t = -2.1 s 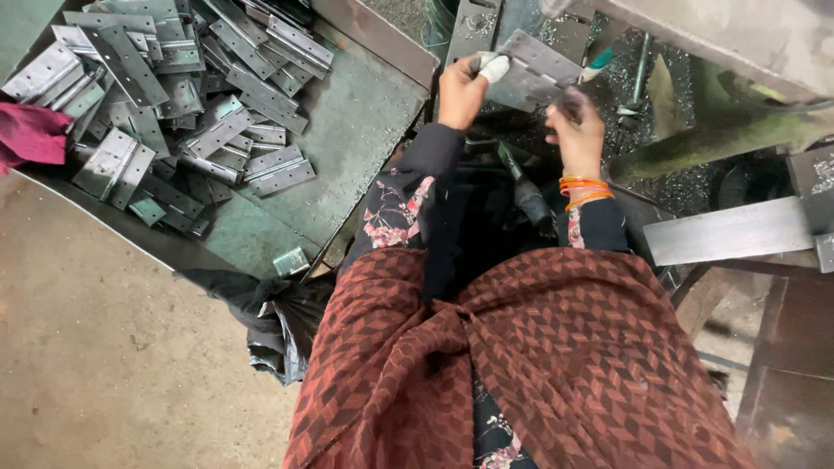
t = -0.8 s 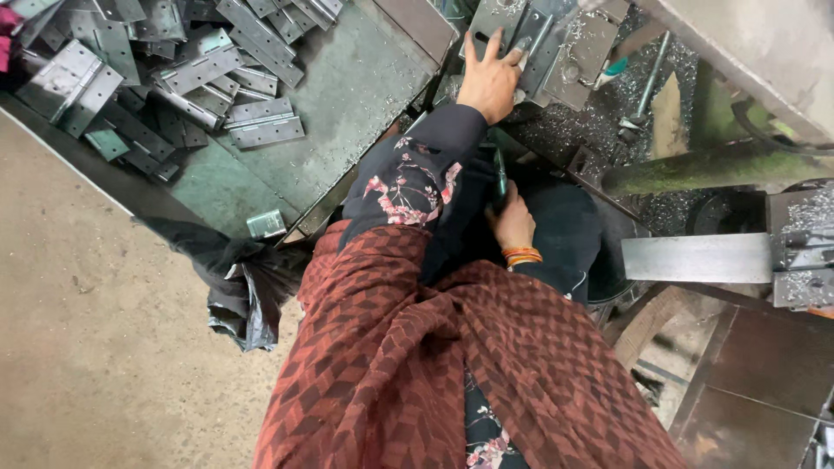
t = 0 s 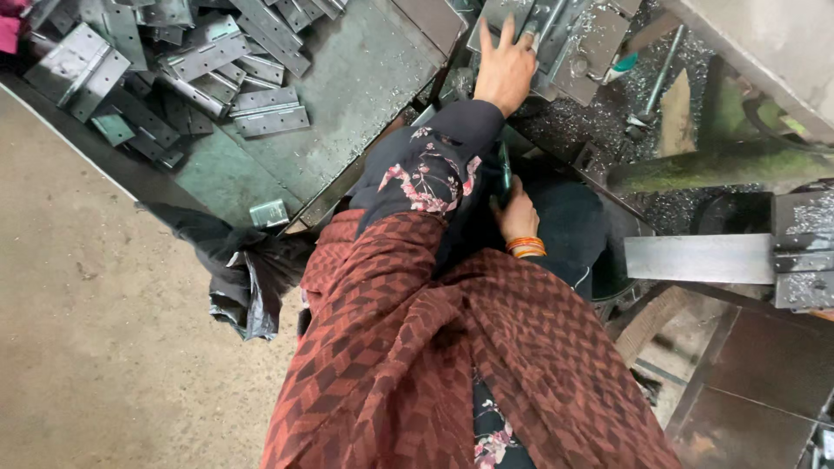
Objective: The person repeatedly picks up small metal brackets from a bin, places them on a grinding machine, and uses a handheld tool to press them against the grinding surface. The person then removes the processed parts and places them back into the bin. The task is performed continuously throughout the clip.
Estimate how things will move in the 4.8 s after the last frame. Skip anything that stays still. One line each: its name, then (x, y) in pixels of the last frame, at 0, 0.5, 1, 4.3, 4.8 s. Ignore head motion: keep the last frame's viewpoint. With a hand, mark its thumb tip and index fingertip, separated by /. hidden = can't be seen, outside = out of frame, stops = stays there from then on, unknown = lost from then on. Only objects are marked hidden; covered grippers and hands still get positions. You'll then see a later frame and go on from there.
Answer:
green metal lever handle with wrapped grip: (506, 185) (511, 176) (505, 187) (514, 148) (517, 142)
left hand: (524, 67)/(525, 55) (539, 44)/(538, 35) (540, 61)/(537, 41) unknown
right hand: (491, 199)/(515, 176) (501, 193)/(522, 165) (493, 201)/(515, 176) (502, 159)/(517, 144) (507, 157)/(523, 146)

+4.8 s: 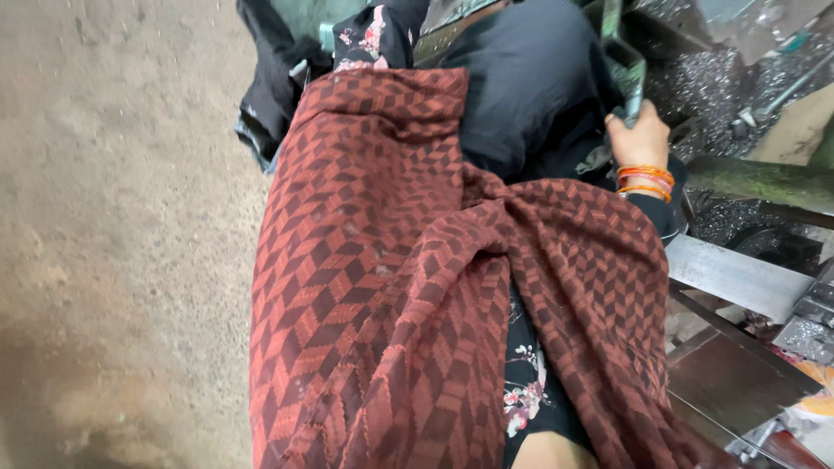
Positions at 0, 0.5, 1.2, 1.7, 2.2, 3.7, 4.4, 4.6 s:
steel hinge with holes: hidden outside (820, 29) (820, 29) (820, 29) (788, 40) hidden hidden
green metal lever handle with wrapped grip: (632, 104) (611, 123) (659, 176) (659, 176) (659, 176) (659, 176) (650, 144) (644, 140)
right hand: (612, 116)/(634, 111) (589, 134)/(628, 109) (557, 322)/(526, 280) (586, 307)/(585, 285) outside/(445, 435) (488, 252)/(465, 230) (631, 148)/(659, 134) (621, 146)/(650, 139)

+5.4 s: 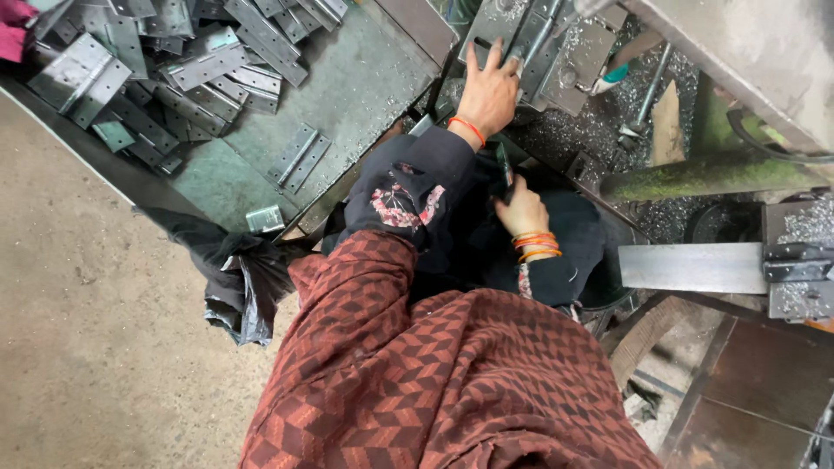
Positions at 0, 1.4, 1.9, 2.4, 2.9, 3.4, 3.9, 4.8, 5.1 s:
steel hinge with holes: (542, 39) (534, 53) (526, 42) (544, 32) (539, 26) (544, 25) (537, 49) (531, 57) (562, 79)
left hand: (513, 90)/(510, 77) (519, 77)/(517, 70) (515, 74)/(518, 57) (532, 59)/(530, 45) (532, 57)/(530, 36) (532, 49)/(529, 39) (513, 91)/(504, 84) (507, 78)/(509, 57) (538, 60)/(546, 42)
right hand: (495, 196)/(517, 173) (502, 192)/(523, 171) (483, 205)/(505, 185) (488, 203)/(510, 182) (503, 189)/(523, 168) (486, 207)/(506, 185) (503, 185)/(523, 166) (531, 150)/(554, 123) (583, 104)/(598, 93)

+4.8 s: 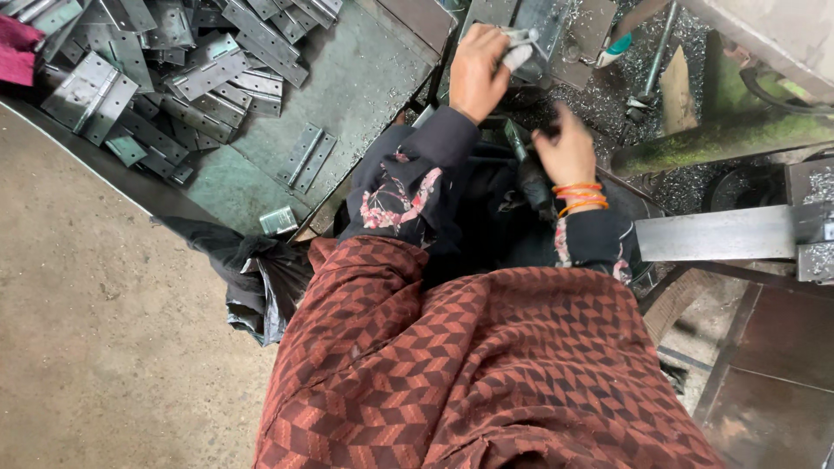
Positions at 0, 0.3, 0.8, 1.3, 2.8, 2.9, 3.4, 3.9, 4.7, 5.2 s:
steel hinge with holes: (532, 39) (566, 60) (532, 36) (535, 34) (541, 13) (538, 14) (546, 11) hidden hidden hidden
steel hinge with holes: (306, 158) (306, 158) (306, 158) (306, 158) (306, 158) (306, 158) (306, 158) (306, 158) (319, 133) (509, 27)
green metal lever handle with wrapped grip: (530, 175) (530, 175) (530, 175) (506, 180) (506, 177) (505, 174) (512, 171) (506, 169) (509, 179) (513, 175)
left hand: (507, 63)/(509, 42) (539, 42)/(546, 23) (513, 93)/(515, 49) (502, 73)/(514, 55) (525, 45)/(524, 36) (527, 45)/(523, 33) (530, 40)/(527, 30) (437, 56)/(424, 37) (313, 133)/(286, 100) (488, 32)/outside
right hand: (535, 134)/(557, 105) (586, 85)/(601, 72) (530, 102)/(529, 68) (495, 198)/(519, 163) (490, 194)/(513, 166) (492, 192)/(513, 164) (499, 191)/(522, 161) (503, 186)/(510, 160) (514, 187)/(512, 157) (513, 188)/(514, 158)

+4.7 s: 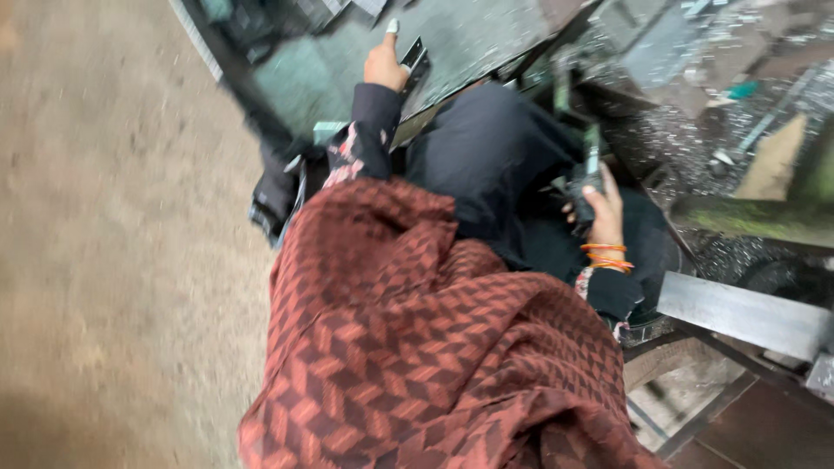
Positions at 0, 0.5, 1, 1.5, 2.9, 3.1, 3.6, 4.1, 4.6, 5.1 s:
steel hinge with holes: (412, 65) (662, 22) (663, 48) (670, 45) (671, 36) (677, 32) (669, 24) (678, 33) (687, 32) (666, 32)
green metal lever handle with wrapped grip: (590, 180) (595, 177) (599, 184) (588, 174) (591, 166) (570, 178) (590, 165) (585, 173) (571, 184) (592, 165)
left hand: (404, 63)/(393, 18) (639, 19)/outside (627, 115)/(626, 71) (623, 74)/(642, 58) (647, 49)/(651, 43) (648, 47)/(655, 39) (645, 47)/(649, 36) (658, 35)/(662, 25) (667, 37)/(661, 29) (633, 62)/(636, 45)
right hand: (589, 190)/(597, 160) (587, 190)/(598, 161) (585, 189)/(603, 162) (558, 198)/(598, 166) (571, 181)/(602, 161) (551, 187)/(585, 168) (575, 180)/(603, 163) (565, 184)/(596, 166) (547, 194)/(580, 177) (573, 177)/(605, 157)

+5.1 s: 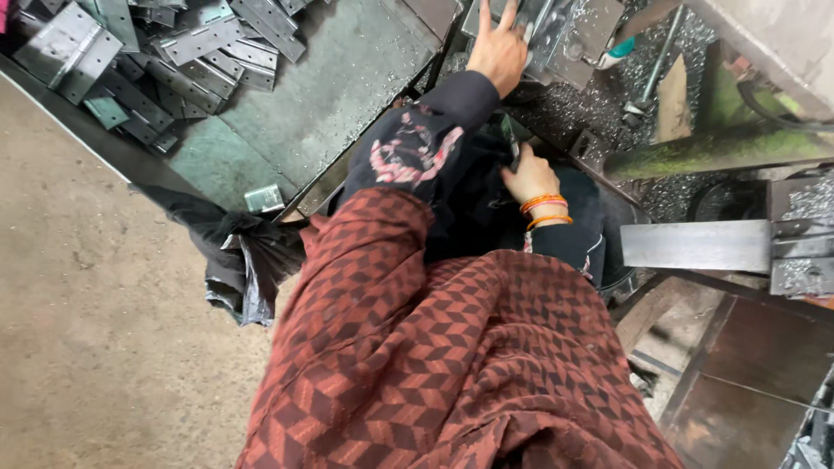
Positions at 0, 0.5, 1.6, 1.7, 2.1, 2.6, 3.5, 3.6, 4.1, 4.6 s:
steel hinge with holes: (540, 21) (537, 33) (538, 36) (538, 33) (546, 28) (543, 18) (546, 11) (549, 13) stops
green metal lever handle with wrapped grip: (515, 155) (518, 153) (522, 162) (522, 162) (511, 166) (518, 152) (505, 163) (505, 171) (513, 164) (513, 165)
left hand: (519, 54)/(517, 38) (503, 67)/(511, 48) (521, 68)/(521, 34) (522, 80)/(521, 48) (522, 68)/(525, 52) (515, 58)/(520, 42) (526, 41)/(526, 35) (527, 39)/(528, 34) (533, 45)/(535, 33) (532, 51)/(528, 41)
right hand: (502, 169)/(526, 143) (504, 166)/(527, 138) (533, 101)/(535, 73) (529, 101)/(532, 69) (498, 183)/(523, 152) (504, 171)/(525, 147) (495, 181)/(516, 156) (492, 184)/(513, 158) (499, 180)/(521, 155) (497, 179)/(519, 155)

